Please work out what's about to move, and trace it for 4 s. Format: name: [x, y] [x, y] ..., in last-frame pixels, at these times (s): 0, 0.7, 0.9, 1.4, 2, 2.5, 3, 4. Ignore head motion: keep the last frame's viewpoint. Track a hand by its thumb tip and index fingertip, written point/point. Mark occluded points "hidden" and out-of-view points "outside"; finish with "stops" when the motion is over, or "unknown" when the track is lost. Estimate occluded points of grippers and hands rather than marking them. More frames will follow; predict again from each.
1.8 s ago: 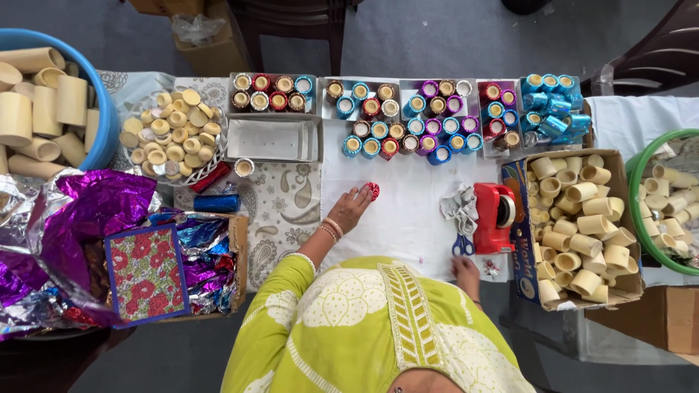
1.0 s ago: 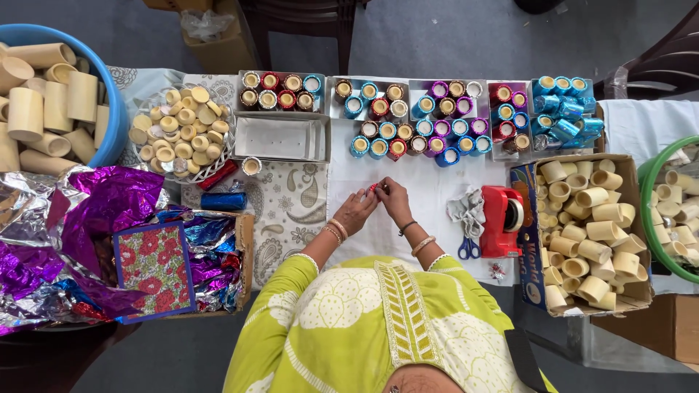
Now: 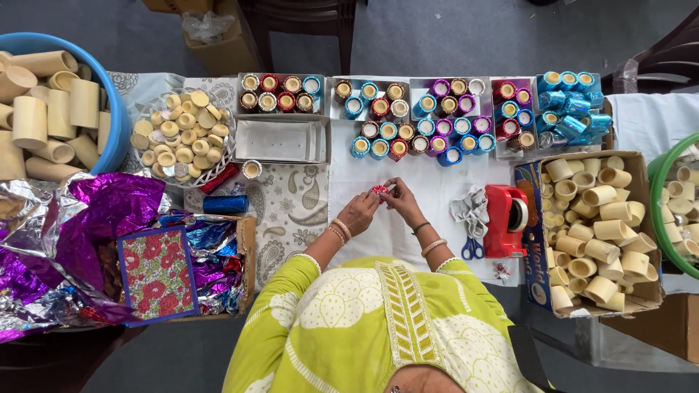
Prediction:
left hand: [370, 210]/[377, 197] [380, 194]/[377, 176] [378, 199]/[377, 181] [378, 201]/[379, 181] [376, 200]/[379, 182] [372, 196]/[377, 186] [380, 202]/[376, 185] [375, 198]/[376, 195]
right hand: [381, 192]/[385, 185] [405, 193]/[400, 190] [398, 199]/[395, 188] [382, 194]/[388, 181] [391, 185]/[391, 177] [382, 197]/[385, 185] [377, 195]/[381, 186] [385, 183]/[383, 179]

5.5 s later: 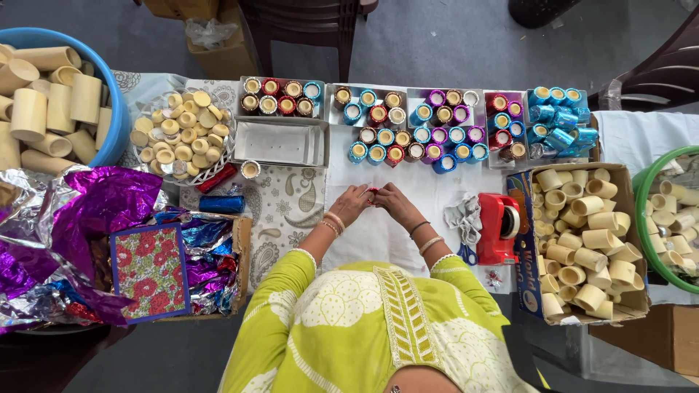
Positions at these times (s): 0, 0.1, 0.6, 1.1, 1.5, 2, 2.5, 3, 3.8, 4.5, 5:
right hand: [375, 204]/[371, 202] [376, 205]/[371, 201] [381, 206]/[379, 192] [375, 193]/[378, 186] [375, 192]/[379, 186] [379, 208]/[377, 200] [375, 207]/[374, 202] [384, 197]/[374, 194] [375, 191]/[377, 189] [378, 207]/[374, 199] [373, 205]/[372, 198]

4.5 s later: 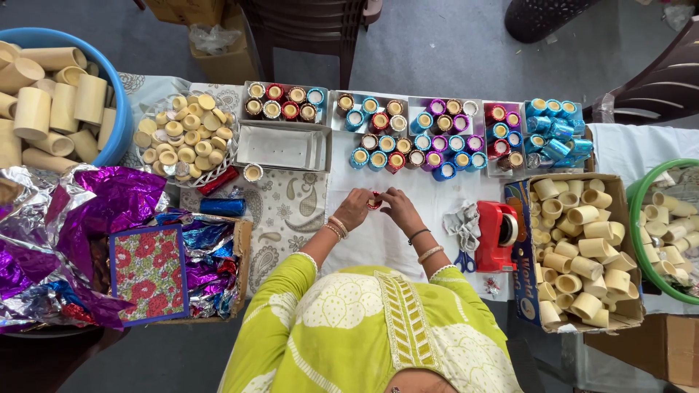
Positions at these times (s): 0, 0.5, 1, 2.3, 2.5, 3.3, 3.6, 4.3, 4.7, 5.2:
left hand: [365, 206]/[372, 197] [366, 206]/[370, 201] [371, 209]/[372, 205] [372, 208]/[374, 202] [372, 211]/[374, 201] [368, 211]/[373, 204] [369, 211]/[375, 200] [364, 211]/[375, 202] [361, 223]/[375, 207] [286, 190]/[281, 189]
right hand: [380, 211]/[377, 203] [376, 209]/[375, 202] [377, 209]/[374, 205] [377, 201]/[380, 190] [379, 201]/[379, 190] [376, 195]/[377, 191] [382, 202]/[381, 195] [375, 217]/[374, 210] stops

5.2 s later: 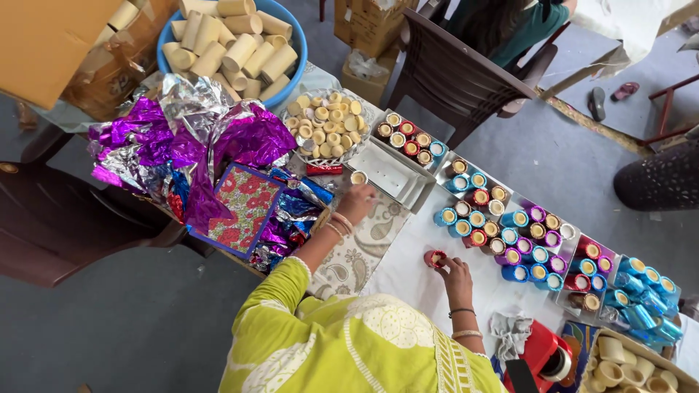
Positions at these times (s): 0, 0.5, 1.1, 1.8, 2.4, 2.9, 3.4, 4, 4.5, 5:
red foil-wrapped cylinder: [434, 260] [434, 260] [434, 259] [437, 261] [453, 270] [463, 253] [455, 257] stops
left hand: [378, 202]/[374, 199] [311, 150]/[306, 139] [322, 152]/[319, 143] [336, 132]/[338, 125] [347, 145]/[343, 138] [442, 255]/[448, 239] [443, 262]/[453, 254] [439, 263]/[449, 253] [434, 253]/[442, 246] [438, 265]/[447, 242]
right hand: [437, 268]/[441, 261] [437, 269]/[440, 261] [436, 269]/[440, 261] [440, 271]/[443, 262] [441, 281]/[446, 272] [454, 258]/[457, 254] [450, 257]/[451, 253] [447, 258]/[450, 253] [454, 260]/[453, 255] [459, 265]/[458, 262]

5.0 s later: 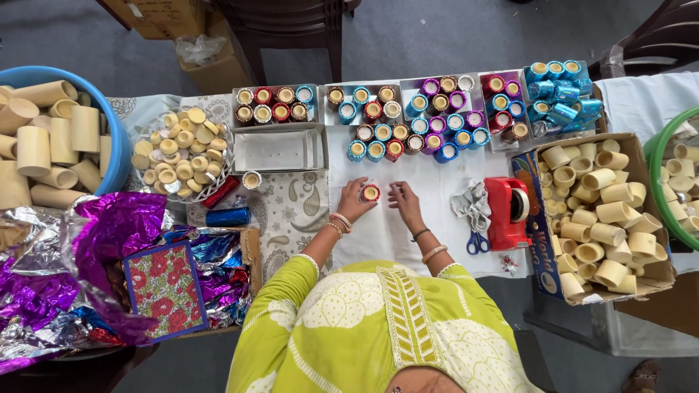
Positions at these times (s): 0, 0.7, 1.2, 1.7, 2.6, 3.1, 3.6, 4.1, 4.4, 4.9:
red foil-wrapped cylinder: [370, 193] [352, 178] [341, 159] [337, 148] [342, 139] stops
small round wooden cap: [370, 192] [352, 177] [341, 158] [341, 151] [342, 138] stops
left hand: [374, 203]/[367, 179] [358, 188]/[348, 165] [337, 169]/[339, 148] [330, 150]/[338, 140] [344, 174]/[341, 152] [349, 253]/[353, 225] [349, 256]/[347, 228] [353, 254]/[352, 226] stops
right hand: [391, 189]/[389, 186] [409, 225]/[411, 210] [409, 225]/[410, 210] [407, 225]/[409, 210] [407, 223]/[408, 208] [411, 222]/[411, 210] outside [484, 250]/[479, 233] [447, 281]/[438, 257] [582, 222]/[615, 208]

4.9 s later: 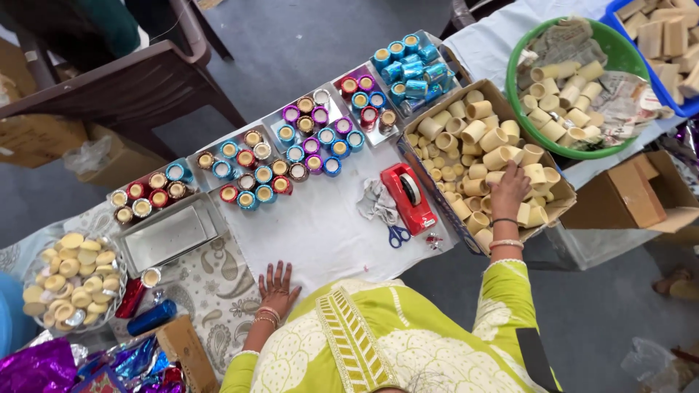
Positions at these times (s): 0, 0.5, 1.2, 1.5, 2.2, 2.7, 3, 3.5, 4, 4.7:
plain cream cylinder: hidden [339, 243] [314, 266] [329, 269] [299, 278] [285, 276] [286, 262] [293, 250] [295, 248] [303, 241]
gray-white wiping cloth: [377, 201] [377, 201] [375, 205] [348, 247] [353, 253] [401, 354] [293, 249] [301, 250] [329, 231] [309, 241]
left hand: [300, 288]/[290, 262] [331, 236]/[334, 220] [315, 257]/[316, 256] [331, 266]/[323, 241] [294, 275]/[295, 258] [289, 279]/[279, 265] [294, 271]/[271, 258] [302, 263]/[288, 255] [309, 256]/[291, 238] [308, 252]/[299, 233]
right hand: [488, 183]/[508, 160] [345, 247]/[349, 222] [379, 205]/[381, 194] [349, 238]/[347, 231] [366, 248]/[357, 235] [342, 246]/[328, 234] [310, 254]/[294, 239] [301, 230]/[292, 233] [327, 223]/[326, 225] [324, 242]/[312, 238]

